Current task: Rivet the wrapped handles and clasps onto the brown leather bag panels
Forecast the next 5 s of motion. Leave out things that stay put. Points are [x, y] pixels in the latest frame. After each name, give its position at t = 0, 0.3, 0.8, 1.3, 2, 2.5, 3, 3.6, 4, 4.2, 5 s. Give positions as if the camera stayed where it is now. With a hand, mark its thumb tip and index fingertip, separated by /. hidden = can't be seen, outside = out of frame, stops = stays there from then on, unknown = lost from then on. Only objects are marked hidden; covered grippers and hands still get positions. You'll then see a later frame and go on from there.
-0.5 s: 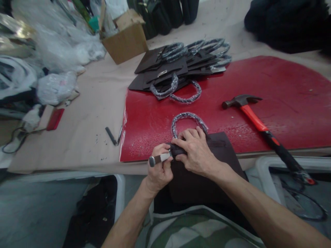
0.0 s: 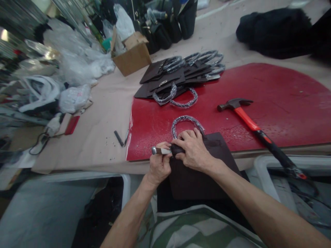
claw hammer with orange and black handle: [253, 127] [253, 127] [253, 127] [253, 127] [261, 134] [302, 115] [270, 124] [257, 128] [258, 131] stops
long metal punch with crosspiece: [161, 151] [160, 152] [160, 156] [163, 152] [167, 146] [169, 145] [170, 145] [167, 147] [161, 145] [162, 146] [191, 145]
left hand: [169, 153]/[171, 151] [168, 153]/[170, 151] [168, 155]/[170, 152] [169, 152]/[171, 149] [170, 153]/[174, 148] [171, 152]/[174, 150] [172, 152]/[175, 150] [171, 153]/[174, 148] [169, 151]/[172, 147] [168, 151]/[171, 147] [204, 147]/[205, 144]
right hand: [177, 154]/[172, 143] [177, 155]/[173, 144] [177, 154]/[172, 143] [177, 153]/[171, 143] [268, 146]/[272, 142] [275, 144]/[274, 156] unknown

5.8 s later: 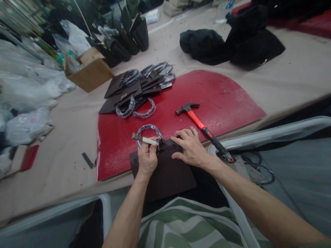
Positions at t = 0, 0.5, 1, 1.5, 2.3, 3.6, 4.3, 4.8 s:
claw hammer with orange and black handle: [201, 125] [201, 125] [201, 125] [201, 125] [201, 125] [201, 125] [224, 120] hidden
long metal punch with crosspiece: [146, 140] [144, 142] [156, 154] [160, 155] [161, 162] [164, 147] [168, 142] [170, 141]
left hand: [154, 143]/[157, 140] [154, 143]/[156, 140] [166, 153]/[167, 149] [168, 153]/[169, 150] [169, 155]/[169, 151] [169, 149]/[171, 147] stops
right hand: [171, 155]/[170, 139] [173, 159]/[168, 139] [173, 157]/[168, 139] [173, 157]/[168, 140] [174, 155]/[169, 140] [197, 135]/[197, 129] [211, 126]/[219, 139] [276, 161]/[276, 173]

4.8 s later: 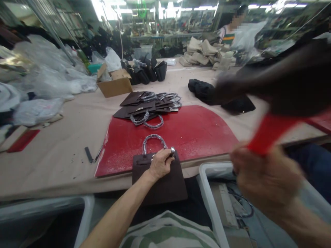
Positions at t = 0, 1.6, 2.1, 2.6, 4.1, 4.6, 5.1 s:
claw hammer with orange and black handle: [256, 152] [192, 146] stops
long metal punch with crosspiece: [172, 152] [64, 160] [71, 155] [76, 150] [159, 152] [161, 156] [161, 160]
left hand: [171, 158]/[174, 156] [64, 156]/[61, 150] unknown
right hand: [234, 152]/[236, 162] [171, 158]/[171, 148] [171, 162]/[170, 150] [171, 161]/[170, 150] [172, 165]/[171, 149] stops

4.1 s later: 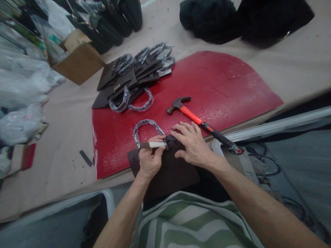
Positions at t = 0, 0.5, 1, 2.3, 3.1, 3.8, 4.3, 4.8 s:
claw hammer with orange and black handle: [199, 122] [199, 122] [199, 122] [200, 125] [312, 156] [200, 120] stops
long metal punch with crosspiece: [153, 145] [155, 148] [157, 154] [170, 139] [173, 136] [168, 138] [85, 150] [80, 156]
left hand: [163, 145]/[163, 142] [166, 147]/[166, 143] [166, 150]/[167, 147] [171, 147]/[174, 144] [171, 147]/[175, 144] [170, 146]/[173, 143] [93, 150]/[98, 148] unknown
right hand: [176, 151]/[170, 133] [176, 152]/[169, 133] [176, 151]/[170, 133] [198, 130]/[198, 128] [256, 168]/[255, 173] [177, 149]/[170, 135] [173, 149]/[168, 136] [172, 145]/[168, 133]

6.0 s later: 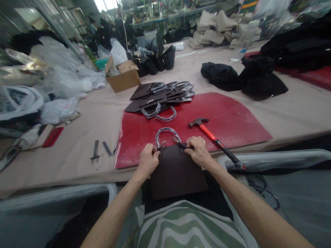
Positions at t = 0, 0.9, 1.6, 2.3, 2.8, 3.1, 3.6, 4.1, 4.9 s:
brown leather bag panel with wrapped handle: [177, 170] [177, 168] [171, 165] [169, 164] [171, 164] [171, 163] [175, 166] stops
short dark metal punch: [107, 148] [107, 148] [107, 148] [107, 148] [107, 148] [106, 148] [144, 148] [158, 153] [160, 153]
left hand: [157, 151]/[155, 154] [159, 148]/[158, 150] [158, 147]/[156, 150] [151, 147]/[152, 150] unknown
right hand: [187, 148]/[188, 148] [184, 148]/[180, 142] [173, 155]/[176, 141] stops

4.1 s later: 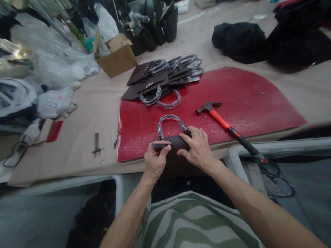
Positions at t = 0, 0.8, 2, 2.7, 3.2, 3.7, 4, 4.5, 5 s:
claw hammer with orange and black handle: [227, 126] [227, 126] [227, 126] [239, 120] [310, 118] [212, 134] [217, 127] [219, 130] [219, 130]
short dark metal punch: [161, 146] [164, 146] [167, 141] [171, 140] [172, 139] [171, 140] [169, 141] [168, 146] [164, 148]
left hand: [169, 146]/[164, 143] [171, 145]/[167, 143] [174, 143]/[174, 142] [175, 143]/[175, 143] [175, 143]/[175, 143] [175, 144]/[175, 143] [172, 145]/[174, 142] [173, 146]/[175, 143] [170, 147]/[172, 144]
right hand: [178, 149]/[180, 134] [178, 149]/[180, 134] [197, 137]/[197, 125] [224, 114]/[232, 125] [241, 134]/[244, 150] [205, 131]/[208, 137] [212, 129]/[211, 122] [181, 151]/[181, 133] [181, 151]/[180, 135]

